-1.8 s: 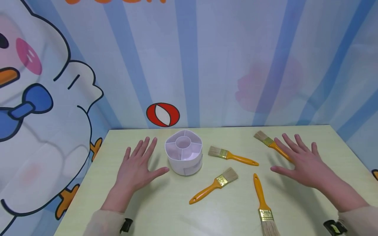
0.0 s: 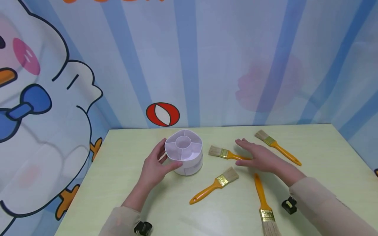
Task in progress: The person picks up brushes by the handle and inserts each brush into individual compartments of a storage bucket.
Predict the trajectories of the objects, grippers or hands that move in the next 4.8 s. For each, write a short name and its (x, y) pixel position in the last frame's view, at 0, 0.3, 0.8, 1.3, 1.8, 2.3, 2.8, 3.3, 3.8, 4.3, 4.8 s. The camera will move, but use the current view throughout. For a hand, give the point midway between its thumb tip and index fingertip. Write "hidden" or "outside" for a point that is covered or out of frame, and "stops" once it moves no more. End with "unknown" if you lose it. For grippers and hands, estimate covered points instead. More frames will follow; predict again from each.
narrow orange-handled paintbrush: (232, 155) (232, 155) (231, 155) (231, 155) (230, 157) (230, 151) (224, 133) (210, 120) (196, 112) (190, 119) (188, 126)
right hand: (231, 150) (229, 152) (228, 153) (229, 153) (228, 153) (229, 148) (222, 134) (209, 121) (196, 114) (190, 120) (189, 126)

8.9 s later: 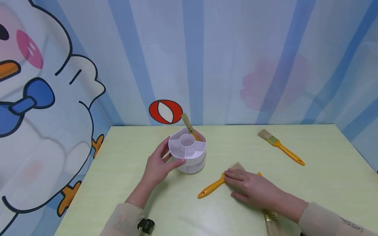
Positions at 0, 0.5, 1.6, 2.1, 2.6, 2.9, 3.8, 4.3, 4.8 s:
medium orange-handled paintbrush: (221, 180) (232, 175) (230, 175) (230, 176) (232, 175) (232, 175) (238, 170) stops
right hand: (224, 181) (234, 173) (221, 170) (224, 170) (222, 169) (220, 175) (233, 167) stops

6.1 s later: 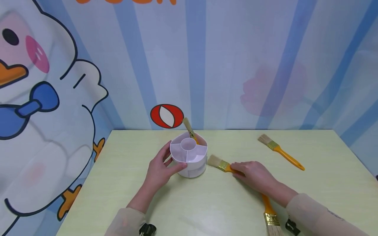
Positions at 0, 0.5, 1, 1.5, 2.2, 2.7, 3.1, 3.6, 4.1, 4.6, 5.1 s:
medium orange-handled paintbrush: (233, 170) (233, 170) (231, 154) (213, 134) (186, 118) (185, 124) (183, 130) (180, 134) (178, 137) (182, 141) (183, 142)
right hand: (228, 167) (229, 165) (228, 152) (212, 134) (188, 120) (186, 126) (185, 132) (182, 135) (181, 137) (184, 138) (192, 137)

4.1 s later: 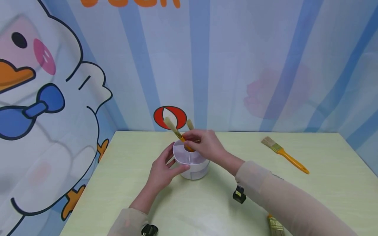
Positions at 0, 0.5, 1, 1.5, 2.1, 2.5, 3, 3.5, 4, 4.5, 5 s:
narrow orange-handled paintbrush: (191, 125) (191, 125) (191, 125) (197, 136) (200, 137) (200, 137) (199, 137) (196, 136) (194, 135) (189, 134) (186, 134)
medium orange-handled paintbrush: (181, 138) (185, 143) stops
left hand: (182, 150) (182, 150) (182, 150) (181, 149) (180, 150) (179, 150) (180, 151) (181, 150) (182, 152) (181, 156) (174, 153)
right hand: (184, 139) (187, 140) (195, 139) (205, 140) (223, 146) (226, 148) (231, 151) (236, 155) (245, 165) (257, 182) (261, 196)

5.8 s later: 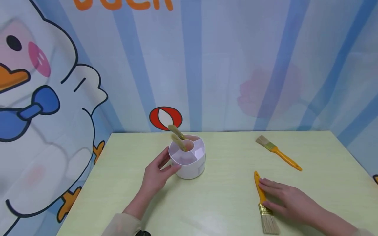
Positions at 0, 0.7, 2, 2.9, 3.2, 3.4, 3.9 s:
narrow orange-handled paintbrush: (179, 134) (172, 137) (171, 141) stops
wide orange-handled paintbrush: (264, 201) (259, 190) (257, 182) (251, 173) (252, 172) (252, 172) (247, 171)
right hand: (254, 188) (249, 179) (246, 174) (242, 165) (246, 162) (247, 162) (242, 165)

